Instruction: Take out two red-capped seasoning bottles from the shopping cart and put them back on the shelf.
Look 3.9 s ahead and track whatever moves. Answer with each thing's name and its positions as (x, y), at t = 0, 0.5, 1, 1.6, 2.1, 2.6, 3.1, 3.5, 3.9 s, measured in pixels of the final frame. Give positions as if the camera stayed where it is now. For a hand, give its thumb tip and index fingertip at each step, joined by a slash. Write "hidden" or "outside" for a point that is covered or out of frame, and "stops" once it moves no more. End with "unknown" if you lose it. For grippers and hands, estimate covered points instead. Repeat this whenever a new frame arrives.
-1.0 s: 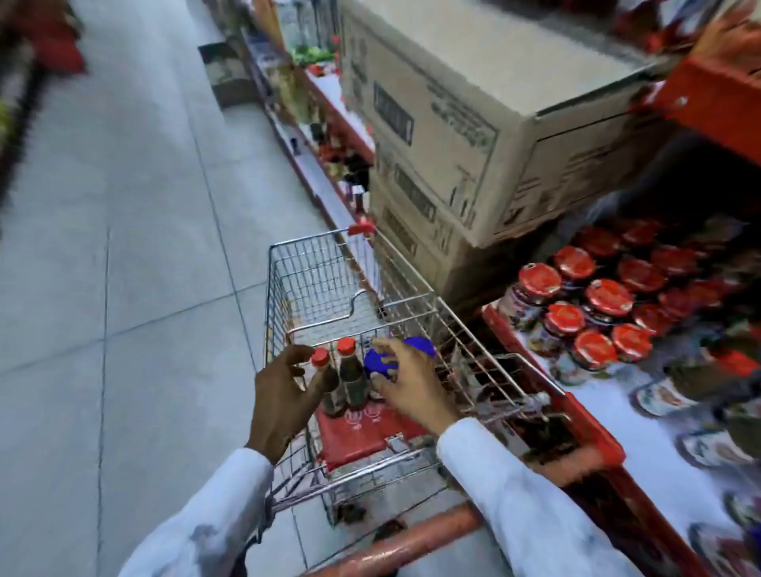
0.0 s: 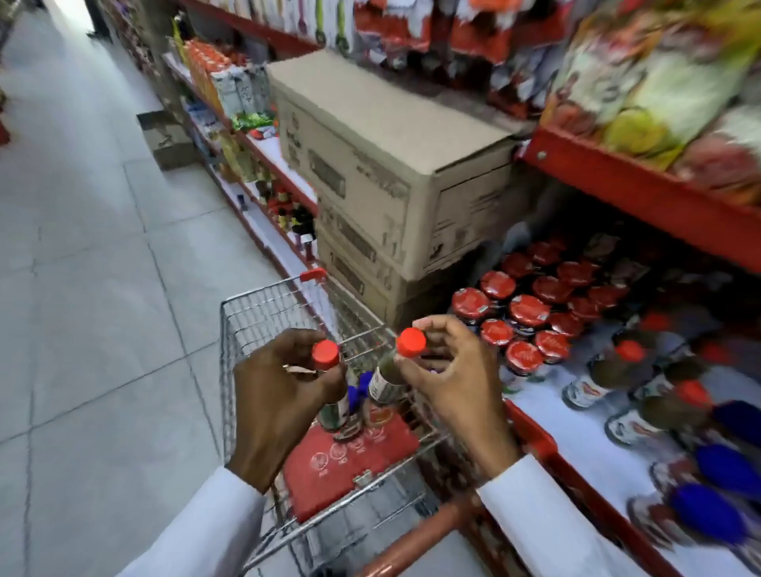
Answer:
red-capped green sauce bottle: (331, 393) (567, 376) (585, 395) (584, 401) (576, 394) (579, 399) stops
red-capped green sauce bottle: (394, 369) (668, 422) (644, 441) (641, 437) (629, 431) stops
left hand: (338, 376)/(330, 346) (588, 361)/(590, 329) (607, 385)/(618, 366) (628, 403)/(596, 372) (597, 390)/(607, 367) (583, 384)/(611, 366) (585, 392)/(609, 372) (589, 392)/(607, 368) (536, 379)/(546, 354)
right hand: (400, 364)/(413, 332) (671, 411)/(708, 383) (653, 437)/(680, 412) (636, 409)/(684, 419) (641, 414)/(668, 404) (642, 424)/(667, 402) (640, 426)/(660, 407) (640, 431)/(660, 410) (622, 409)/(654, 377)

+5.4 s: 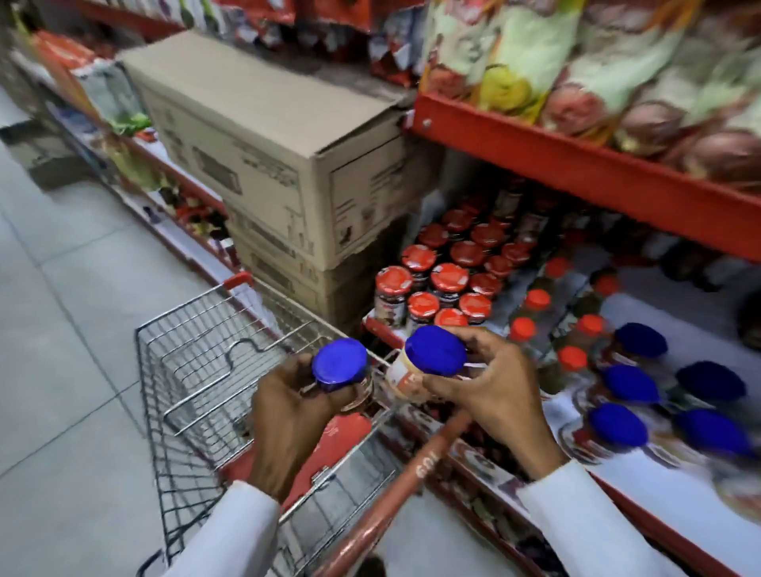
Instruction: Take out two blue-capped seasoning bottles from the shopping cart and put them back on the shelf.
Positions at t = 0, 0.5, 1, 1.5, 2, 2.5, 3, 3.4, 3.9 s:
blue-capped seasoning jar: (344, 375) (685, 455) (729, 497) (715, 491) (709, 490) (696, 487) (725, 493) (700, 480) (700, 480)
blue-capped seasoning jar: (426, 363) outside outside outside outside outside outside outside outside
left hand: (367, 394)/(336, 365) (718, 498)/(730, 456) outside/(757, 484) (745, 520)/(724, 465) (705, 491)/(716, 471) (689, 480)/(713, 464) outside outside outside
right hand: (423, 384)/(437, 338) outside outside outside outside/(758, 484) (748, 518)/(759, 480) outside outside outside

